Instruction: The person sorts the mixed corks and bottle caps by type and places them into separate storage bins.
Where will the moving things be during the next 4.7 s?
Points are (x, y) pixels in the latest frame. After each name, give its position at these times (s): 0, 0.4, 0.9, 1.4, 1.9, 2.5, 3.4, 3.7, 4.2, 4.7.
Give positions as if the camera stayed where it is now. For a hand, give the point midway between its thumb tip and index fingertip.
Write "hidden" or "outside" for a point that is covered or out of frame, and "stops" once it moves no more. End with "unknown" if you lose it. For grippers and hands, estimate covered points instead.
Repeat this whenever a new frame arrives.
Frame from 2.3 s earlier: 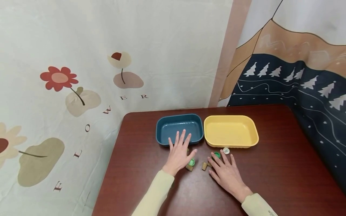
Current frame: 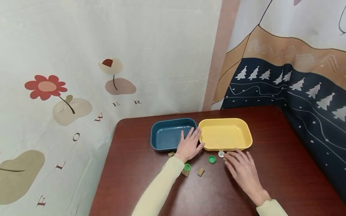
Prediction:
brown cork: (226, 158) (230, 146) (226, 137) (225, 139) (226, 139) (236, 145) stops
brown cork: (201, 172) (201, 172) (201, 172) (201, 172) (201, 172) (201, 172) (201, 172) (202, 173) (205, 164) (212, 145)
right hand: (221, 160) (225, 147) (220, 136) (220, 138) (226, 132) (240, 135) unknown

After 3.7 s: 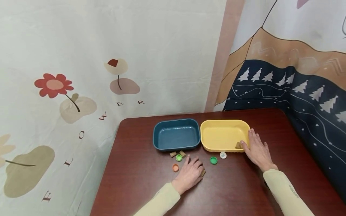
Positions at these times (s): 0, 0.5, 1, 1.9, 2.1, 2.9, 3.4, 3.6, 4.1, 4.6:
brown cork: (203, 173) (206, 164) (214, 145) (221, 133) (220, 135) (219, 140) stops
left hand: (198, 174) (202, 166) (210, 146) (216, 135) (214, 138) (218, 134) (195, 152) (189, 161) (184, 171) (183, 175)

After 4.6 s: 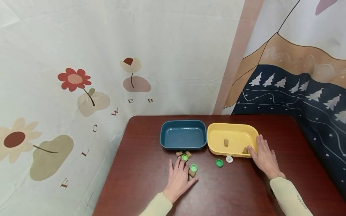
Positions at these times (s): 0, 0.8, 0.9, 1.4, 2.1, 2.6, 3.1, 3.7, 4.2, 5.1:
brown cork: (192, 173) (192, 170) (193, 168) (207, 158) (224, 140) (222, 141) stops
left hand: (188, 174) (188, 171) (189, 169) (202, 158) (219, 139) (218, 141) (215, 142) (220, 139) (205, 147) (177, 158)

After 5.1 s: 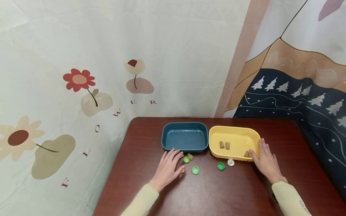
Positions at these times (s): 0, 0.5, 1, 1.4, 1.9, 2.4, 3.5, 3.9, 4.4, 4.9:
brown cork: (181, 156) (181, 156) (181, 156) (181, 156) (180, 157) (179, 157) (180, 157) (189, 154) (206, 148) (218, 145)
left hand: (179, 160) (176, 161) (178, 157) (178, 157) (176, 157) (175, 158) (177, 159) (185, 156) (203, 150) (214, 146)

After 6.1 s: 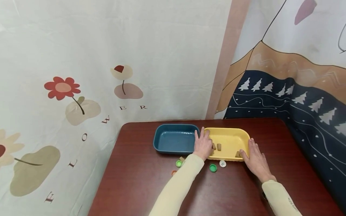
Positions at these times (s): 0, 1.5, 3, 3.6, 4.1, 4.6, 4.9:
brown cork: (182, 159) (182, 159) (182, 159) (184, 162) (185, 162) (189, 160) (195, 157)
left hand: (208, 147) (187, 155) (181, 166) (181, 165) (180, 165) (185, 162) (191, 159)

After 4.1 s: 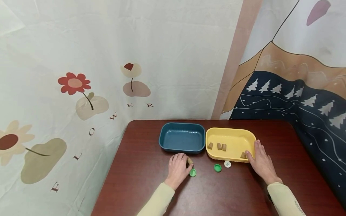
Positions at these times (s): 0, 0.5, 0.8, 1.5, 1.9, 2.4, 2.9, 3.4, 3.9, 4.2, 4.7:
brown cork: (190, 161) (195, 159) (201, 156) (216, 151) (220, 148) (222, 149) (228, 152) (234, 154) stops
left hand: (185, 163) (190, 161) (196, 157) (212, 152) (216, 149) (216, 148) (218, 146) (207, 147) (175, 138) (163, 135) (163, 139)

